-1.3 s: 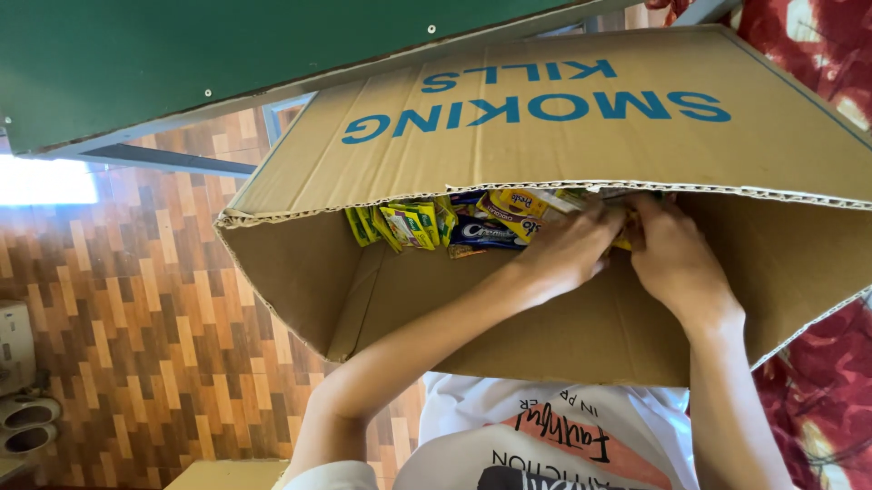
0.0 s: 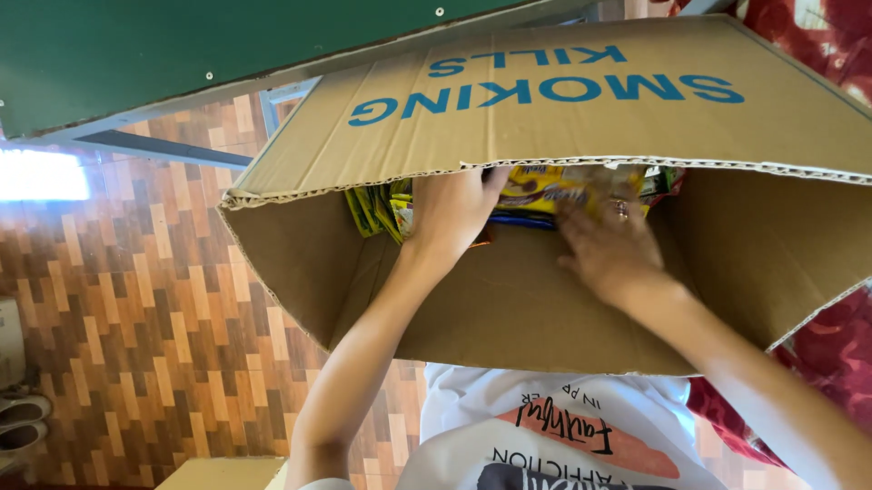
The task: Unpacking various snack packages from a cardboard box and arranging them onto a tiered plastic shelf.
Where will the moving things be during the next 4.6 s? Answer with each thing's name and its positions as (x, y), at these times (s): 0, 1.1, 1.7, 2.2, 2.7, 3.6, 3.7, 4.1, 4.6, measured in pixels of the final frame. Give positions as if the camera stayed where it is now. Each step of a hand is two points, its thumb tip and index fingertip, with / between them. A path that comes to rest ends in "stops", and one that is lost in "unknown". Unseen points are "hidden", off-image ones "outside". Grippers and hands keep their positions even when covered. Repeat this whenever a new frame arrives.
blue Cream-O cookie pack: (515, 219) (534, 280) (546, 289) (557, 296) (588, 260) (570, 271) (573, 269) (562, 260) (542, 262)
left hand: (505, 164)/(490, 150) (551, 279)/(536, 266) (499, 257)/(492, 259) (552, 259)/(540, 242) (566, 272)/(556, 252) (546, 280)/(533, 256) (545, 279)/(535, 250) (513, 267)/(497, 229) (460, 239)/(467, 226)
right hand: (562, 263)/(563, 220) (533, 303)/(546, 281) (573, 308)/(573, 306) (556, 319)/(554, 303) (588, 250)/(580, 238) (579, 267)/(577, 238) (581, 264)/(583, 236) (613, 252)/(612, 244) (625, 257)/(604, 255)

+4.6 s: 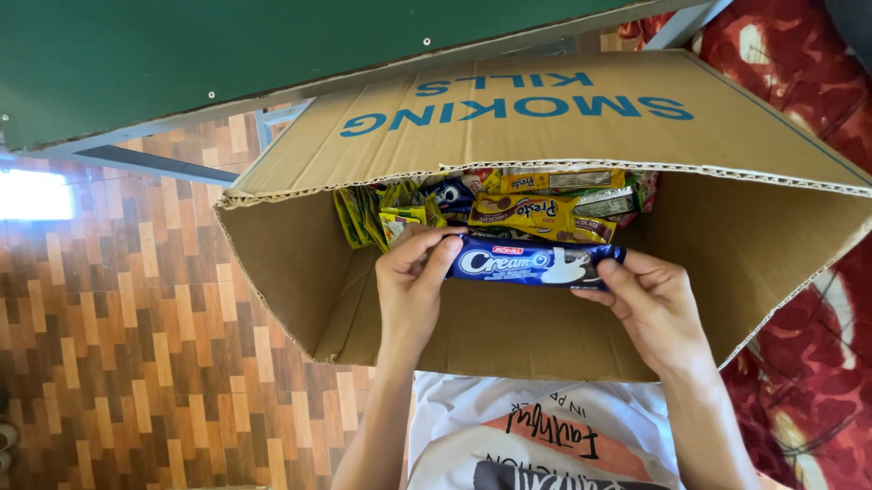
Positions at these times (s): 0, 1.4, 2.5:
blue Cream-O cookie pack: (531, 264) outside hidden

